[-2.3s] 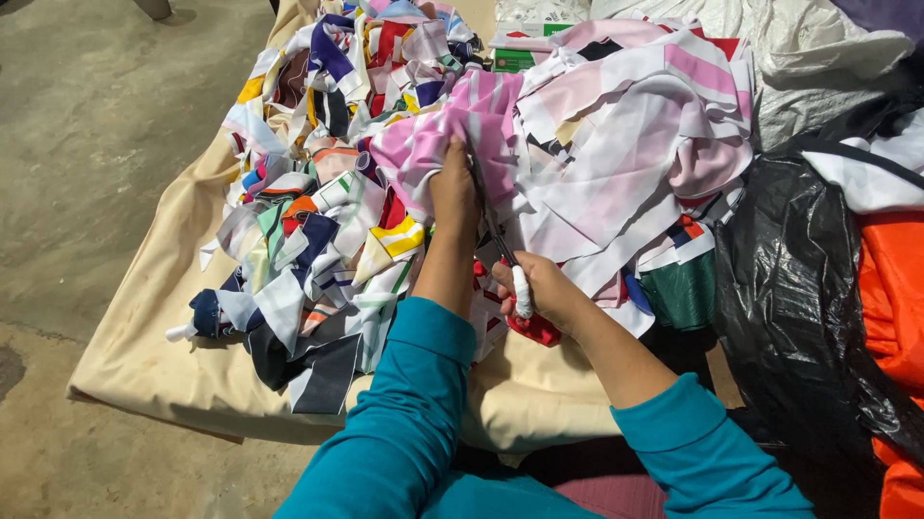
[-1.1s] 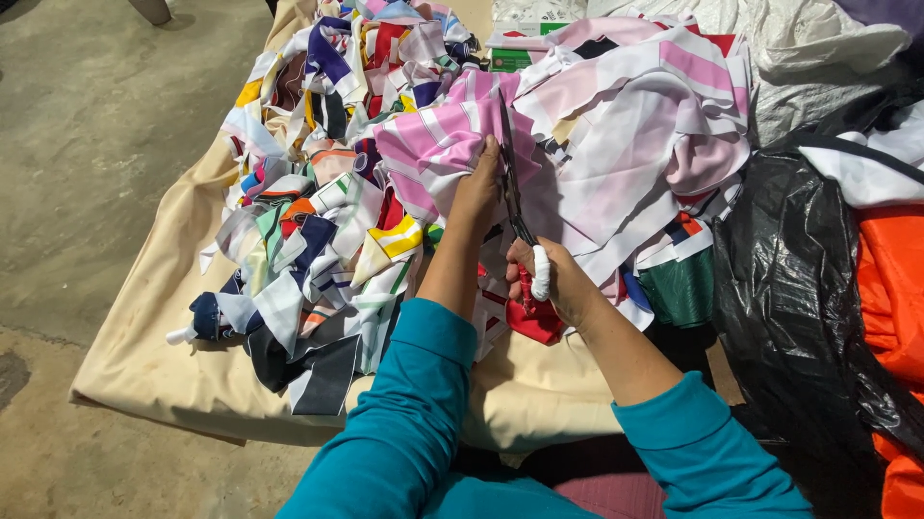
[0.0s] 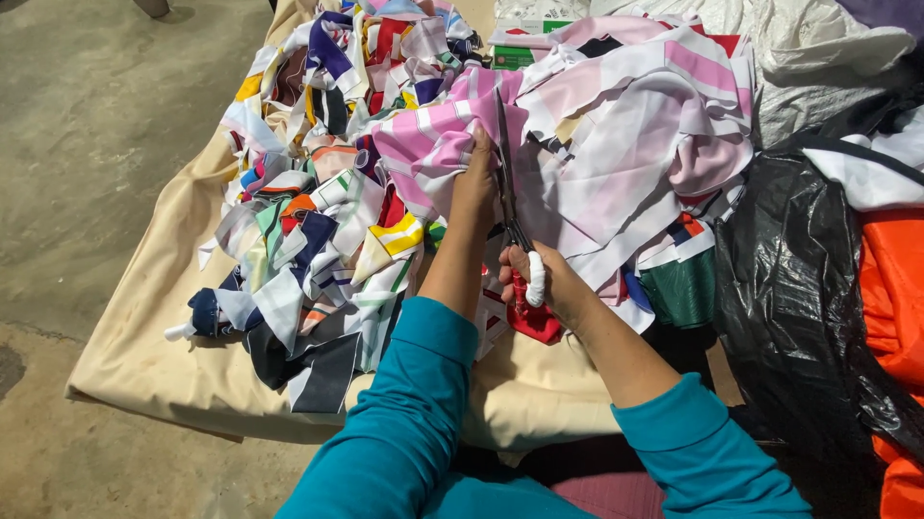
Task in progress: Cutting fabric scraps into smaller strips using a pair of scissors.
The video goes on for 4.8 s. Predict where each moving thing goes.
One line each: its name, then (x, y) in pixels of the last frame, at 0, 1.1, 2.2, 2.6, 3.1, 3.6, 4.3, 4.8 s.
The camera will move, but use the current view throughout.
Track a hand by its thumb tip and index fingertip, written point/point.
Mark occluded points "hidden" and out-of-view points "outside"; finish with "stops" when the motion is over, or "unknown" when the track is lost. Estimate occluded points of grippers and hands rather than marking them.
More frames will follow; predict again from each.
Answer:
scissors with cloth-wrapped handles: (510, 211) (500, 212) (502, 212) (502, 210) (500, 214) (506, 209) (504, 214) (492, 226)
left hand: (499, 121)/(508, 148) (476, 113)/(491, 138) (472, 125)/(490, 147) (479, 130)/(482, 145) (470, 126)/(474, 139) (495, 130)/(483, 145) (489, 116)/(497, 139) (464, 128)/(482, 157)
right hand: (509, 241)/(502, 259) (495, 255)/(506, 270) (497, 251)/(504, 267) (497, 252)/(508, 269) (495, 254)/(506, 273) (498, 248)/(505, 266) (493, 252)/(505, 272) (489, 260)/(497, 279)

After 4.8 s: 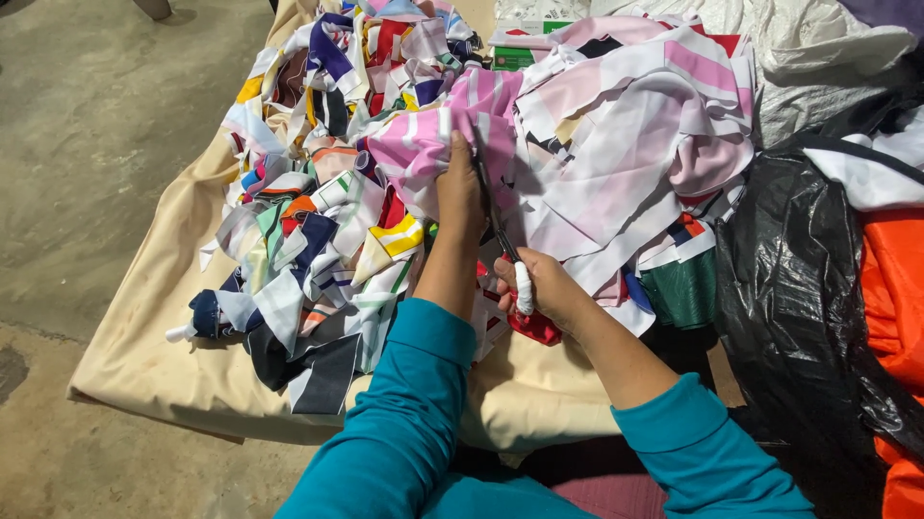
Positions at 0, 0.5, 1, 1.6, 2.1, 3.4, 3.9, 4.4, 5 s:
scissors with cloth-wrapped handles: (495, 225) (512, 211) (518, 209) (497, 222) (507, 215) (511, 211) (510, 210) (508, 217) (504, 218)
pink and white striped fabric: (440, 137) (455, 138) (460, 139) (441, 137) stops
left hand: (468, 128)/(485, 157) (496, 132)/(507, 168) (489, 141)/(503, 169) (464, 123)/(483, 147) (491, 130)/(499, 159) (474, 137)/(501, 160) (486, 128)/(499, 150) (484, 136)/(488, 162) (472, 136)/(477, 162)
right hand: (492, 258)/(500, 277) (507, 245)/(505, 261) (509, 241)/(509, 263) (487, 262)/(503, 280) (501, 251)/(500, 269) (505, 243)/(505, 264) (496, 244)/(509, 275) (503, 248)/(501, 269) (508, 246)/(498, 271)

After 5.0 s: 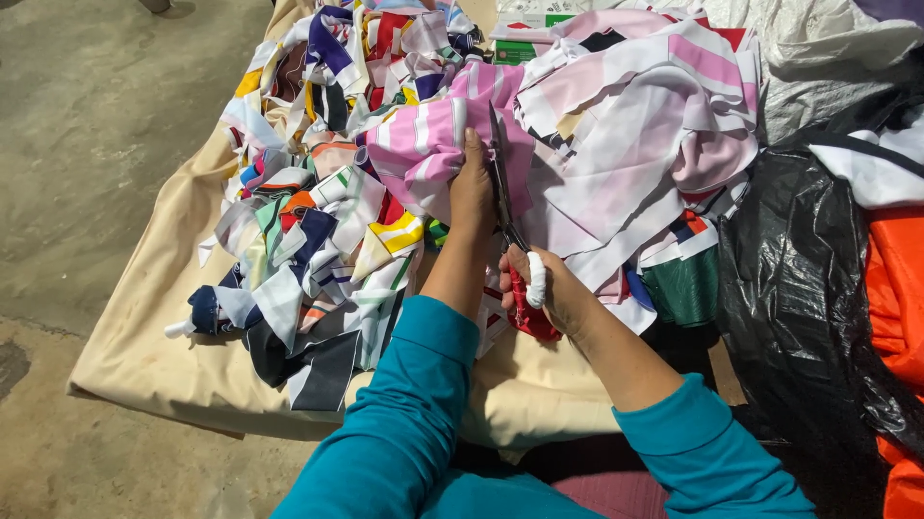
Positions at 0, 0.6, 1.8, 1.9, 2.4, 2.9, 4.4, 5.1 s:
scissors with cloth-wrapped handles: (505, 213) (521, 207) (512, 208) (518, 206) (527, 195) (536, 197) (521, 208) (519, 208)
pink and white striped fabric: (448, 136) (461, 137) (449, 132) (452, 133) (470, 135) (475, 134) (459, 133) (459, 131)
left hand: (473, 130)/(478, 157) (506, 133)/(507, 163) (505, 108)/(500, 142) (521, 119)/(505, 152) (525, 138)/(520, 154) (540, 143)/(529, 159) (493, 117)/(494, 138) (495, 125)/(496, 149)
right hand: (509, 241)/(499, 266) (515, 233)/(507, 256) (496, 244)/(503, 263) (508, 239)/(508, 255) (523, 222)/(513, 241) (525, 224)/(523, 253) (515, 241)/(519, 266) (514, 244)/(517, 262)

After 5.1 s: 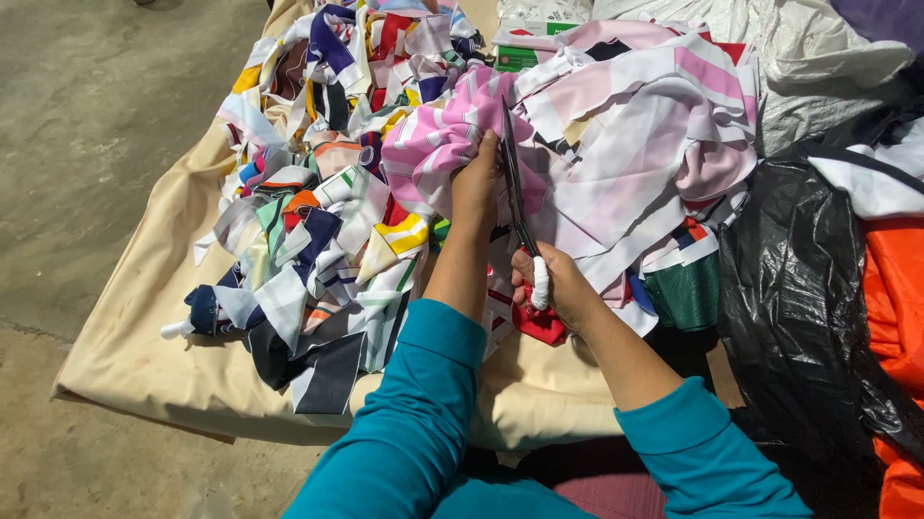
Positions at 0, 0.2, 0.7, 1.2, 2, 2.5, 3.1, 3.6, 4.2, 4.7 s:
left hand: (497, 132)/(495, 155) (508, 138)/(501, 152) (493, 133)/(484, 154) (495, 158)/(498, 172) (506, 172)/(505, 182) (511, 154)/(502, 166) (474, 130)/(477, 147) (490, 139)/(487, 156) (497, 125)/(487, 151) (512, 142)/(494, 154)

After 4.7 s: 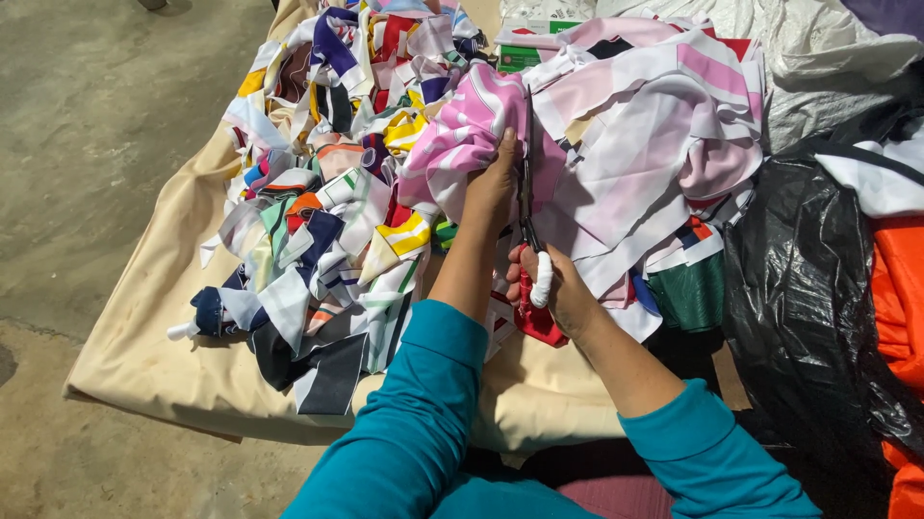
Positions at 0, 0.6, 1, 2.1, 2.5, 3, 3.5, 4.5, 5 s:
scissors with cloth-wrapped handles: (524, 211) (532, 209) (531, 209) (517, 217) (525, 212) (533, 211) (506, 226) (529, 213) (530, 212)
left hand: (516, 142)/(499, 154) (523, 150)/(499, 159) (522, 148)/(499, 159) (506, 136)/(496, 154) (515, 140)/(511, 165) (527, 145)/(520, 169) (486, 127)/(489, 144) (523, 140)/(524, 155) (526, 139)/(521, 152)
right hand: (522, 244)/(511, 255) (523, 241)/(516, 257) (518, 246)/(518, 269) (514, 245)/(498, 259) (521, 241)/(509, 256) (522, 240)/(518, 260) (497, 263)/(507, 282) (524, 239)/(509, 258) (523, 242)/(516, 260)

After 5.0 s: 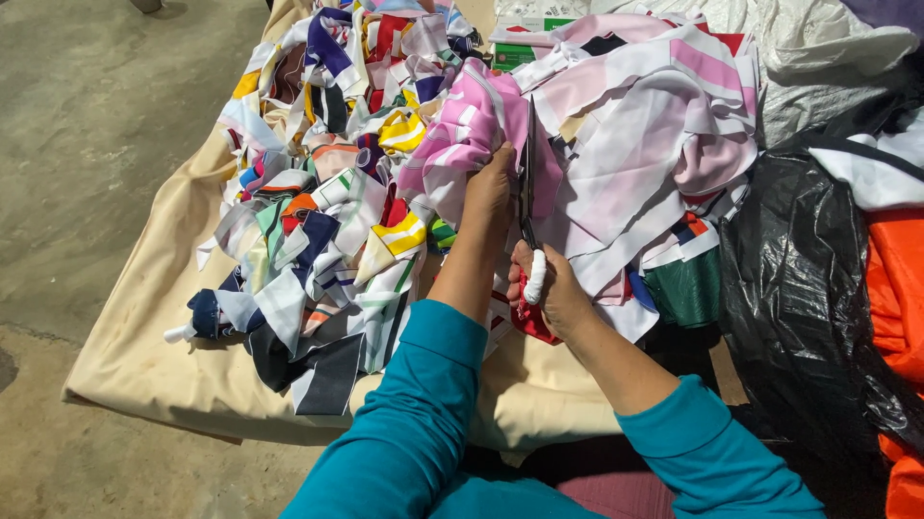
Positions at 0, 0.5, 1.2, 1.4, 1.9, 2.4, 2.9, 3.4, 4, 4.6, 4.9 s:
scissors with cloth-wrapped handles: (525, 211) (528, 206) (529, 205) (524, 207) (525, 209) (517, 210) (517, 185) (517, 180) (524, 187) (517, 194) (512, 199)
pink and white striped fabric: (474, 134) (470, 133) (470, 132) (471, 134) (473, 135) (468, 131) (460, 124) (458, 122) (462, 122) (464, 127) (461, 130)
left hand: (520, 138)/(516, 151) (516, 150)/(509, 163) (514, 165)/(511, 173) (506, 167)/(507, 177) (500, 164)/(506, 164) (496, 111)/(495, 133) (496, 120)/(492, 137) (500, 118)/(502, 143) (511, 129)/(500, 143) (493, 104)/(500, 127) (473, 107)/(479, 108)
right hand: (519, 240)/(512, 258) (523, 233)/(516, 256) (524, 231)/(523, 255) (521, 236)/(521, 259) (516, 241)/(522, 261) (506, 245)/(517, 267) (510, 216)/(509, 241) (520, 202)/(513, 237) (506, 220)/(518, 245) (500, 232)/(513, 248) (503, 239)/(515, 254)

